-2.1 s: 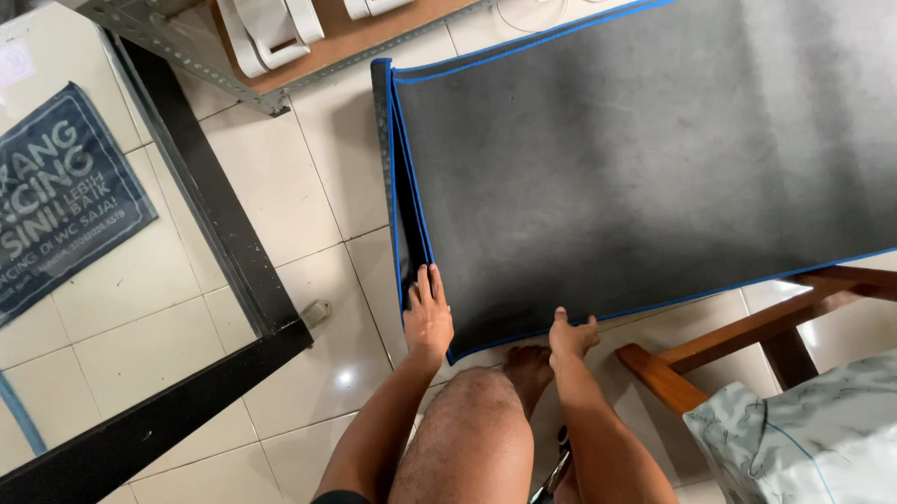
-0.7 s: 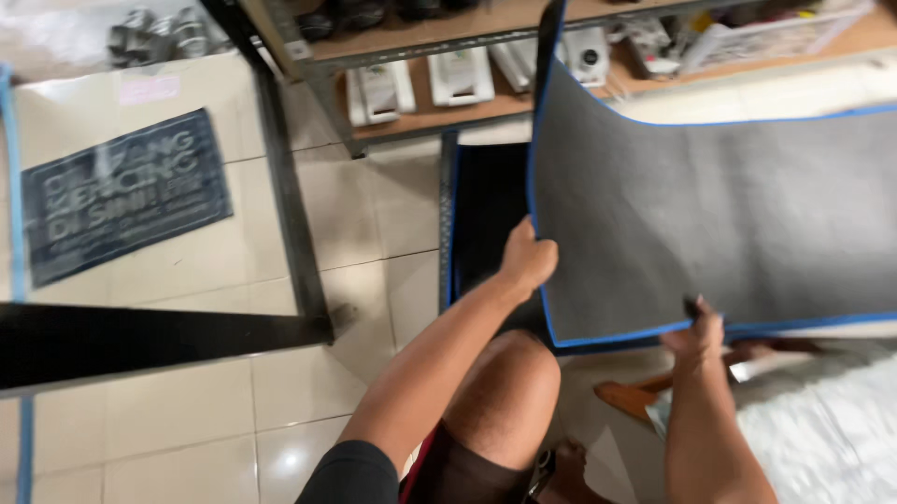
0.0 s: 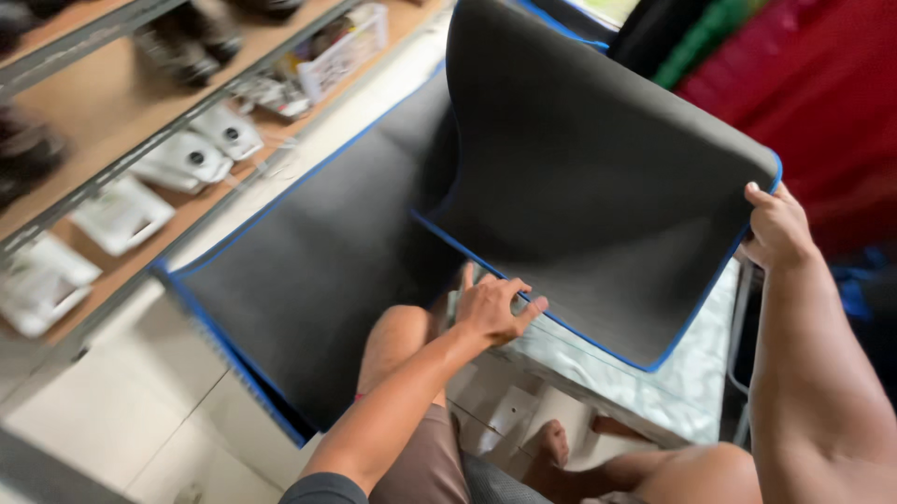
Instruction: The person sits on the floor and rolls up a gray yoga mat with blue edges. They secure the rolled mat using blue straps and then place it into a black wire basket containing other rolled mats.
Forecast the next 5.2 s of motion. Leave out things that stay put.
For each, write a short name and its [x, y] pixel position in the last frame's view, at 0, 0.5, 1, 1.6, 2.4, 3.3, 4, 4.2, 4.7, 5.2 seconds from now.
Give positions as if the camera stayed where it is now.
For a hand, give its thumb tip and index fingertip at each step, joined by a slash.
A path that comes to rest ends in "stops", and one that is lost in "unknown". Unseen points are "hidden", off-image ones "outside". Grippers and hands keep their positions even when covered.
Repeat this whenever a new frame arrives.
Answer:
gray yoga mat with blue edges: [596, 182] [725, 294] [645, 279] [639, 278] [635, 284] [628, 276] [630, 277] [633, 277] [630, 282] [624, 284]
left hand: [545, 303]/[529, 295] [670, 425]/[654, 419] [607, 376]/[594, 365] [513, 327]/[540, 301] [544, 355]/[537, 317] [541, 331]/[521, 325] [549, 333]/[531, 334] [539, 339]/[532, 329] [538, 331]/[525, 324] [538, 319]/[515, 312]
right hand: [745, 187]/[749, 171] outside [730, 329]/[748, 308] [652, 414]/[649, 372] [651, 406]/[666, 378] [659, 385]/[659, 393] [659, 399]/[668, 394] [660, 400]/[663, 402] [659, 395]/[663, 392] [660, 386]/[665, 391]

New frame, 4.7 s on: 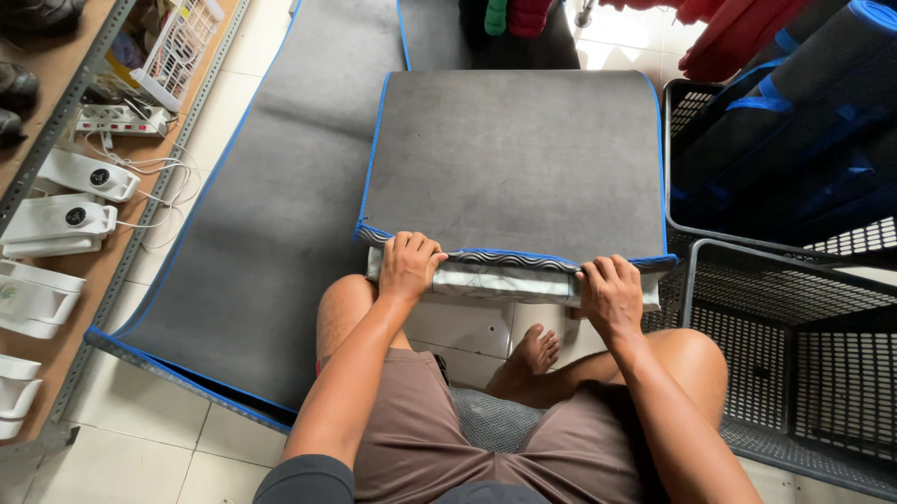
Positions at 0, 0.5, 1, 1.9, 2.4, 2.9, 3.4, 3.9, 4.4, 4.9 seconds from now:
left hand: [446, 255]/[434, 253] [447, 243]/[424, 244] [449, 242]/[427, 238] [450, 256]/[430, 247] [448, 241]/[426, 241] [452, 234]/[424, 239] [453, 259]/[425, 249] [459, 240]/[428, 236] [459, 244]/[429, 247] [456, 258]/[436, 244]
right hand: [580, 273]/[584, 268] [583, 263]/[591, 266] [579, 263]/[589, 261] [582, 278]/[588, 263] [585, 256]/[602, 264] [584, 248]/[605, 263] [584, 247]/[604, 259] [579, 269]/[603, 256] [584, 264]/[600, 260] [577, 282]/[598, 258]

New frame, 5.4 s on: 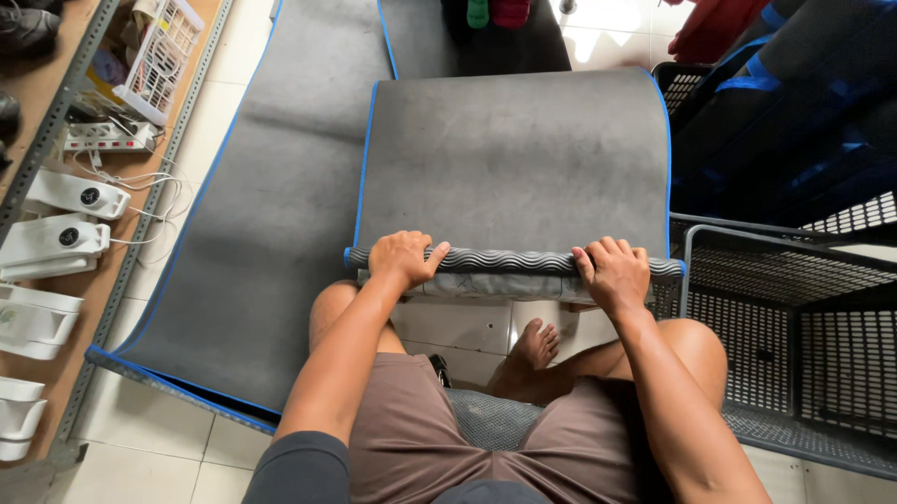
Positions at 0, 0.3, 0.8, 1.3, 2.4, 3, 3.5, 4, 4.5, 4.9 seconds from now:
left hand: [445, 248]/[421, 255] [453, 265]/[426, 253] [446, 263]/[429, 243] [450, 256]/[432, 234] [461, 259]/[432, 240] [460, 243]/[430, 239] [461, 258]/[435, 237] [463, 265]/[438, 235] [466, 252]/[435, 235] [464, 252]/[439, 231]
right hand: [574, 254]/[589, 257] [575, 248]/[591, 254] [571, 279]/[586, 246] [572, 267]/[590, 234] [574, 258]/[588, 245] [571, 256]/[584, 238] [558, 272]/[584, 235] [565, 259]/[584, 238] [559, 261]/[581, 241] [551, 270]/[582, 234]

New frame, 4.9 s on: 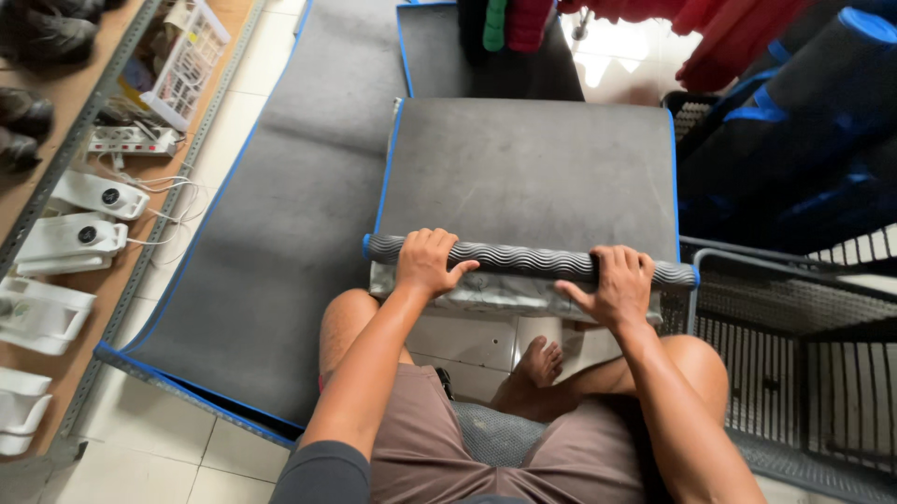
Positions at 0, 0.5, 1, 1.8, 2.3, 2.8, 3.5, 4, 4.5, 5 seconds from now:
left hand: [476, 265]/[453, 244] [482, 269]/[454, 239] [485, 258]/[455, 238] [480, 260]/[454, 251] [472, 286]/[450, 253] [475, 289]/[448, 269] [468, 267]/[444, 257] [469, 275]/[444, 249] [470, 290]/[443, 250] [465, 261]/[440, 254]
right hand: [560, 287]/[592, 254] [568, 270]/[590, 249] [561, 276]/[589, 248] [552, 283]/[585, 256] [549, 293]/[582, 262] [547, 299]/[579, 269] [558, 294]/[579, 253] [550, 290]/[576, 247] stops

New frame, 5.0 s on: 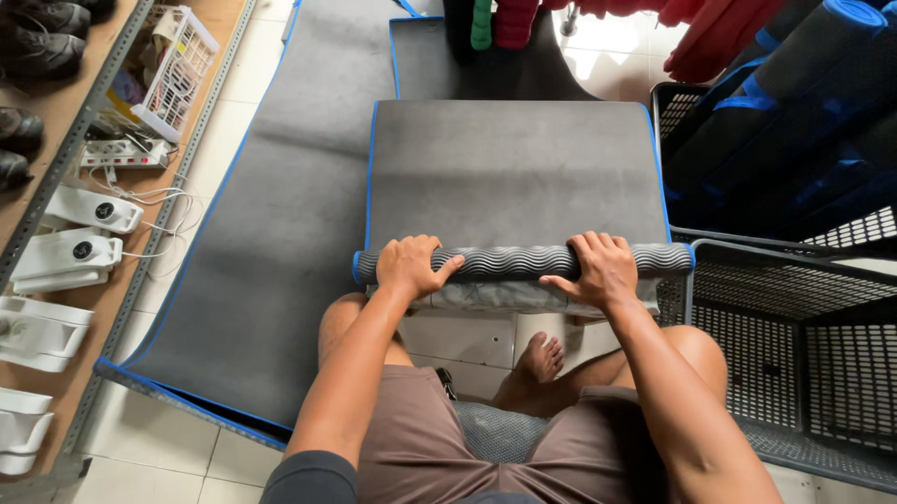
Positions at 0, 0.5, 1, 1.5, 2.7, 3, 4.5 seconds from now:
left hand: [460, 260]/[435, 254] [467, 265]/[433, 254] [459, 276]/[430, 246] [463, 260]/[425, 258] [465, 270]/[428, 255] [471, 286]/[430, 254] [473, 258]/[436, 243]

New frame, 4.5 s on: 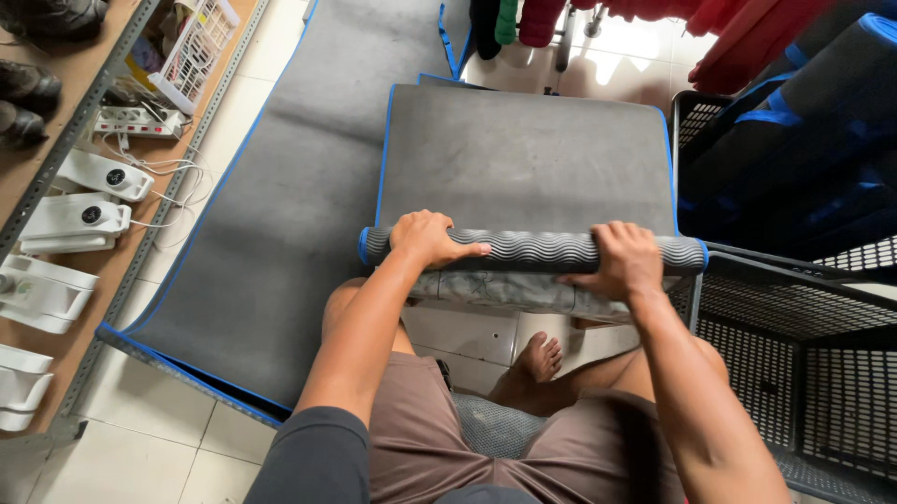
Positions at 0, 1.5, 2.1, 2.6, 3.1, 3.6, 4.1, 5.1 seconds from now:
left hand: [486, 251]/[449, 233] [387, 245]/[360, 240] [394, 250]/[367, 241] [401, 242]/[371, 238] [394, 239]/[371, 236] [395, 235]/[368, 235] [392, 238]/[358, 242] [453, 259]/[424, 232]
right hand: [568, 283]/[594, 234] [695, 258]/[701, 248] [694, 261]/[708, 249] [694, 254]/[705, 248] [695, 259]/[709, 249] [666, 266]/[674, 255] [625, 288]/[658, 263] [618, 299]/[640, 272]

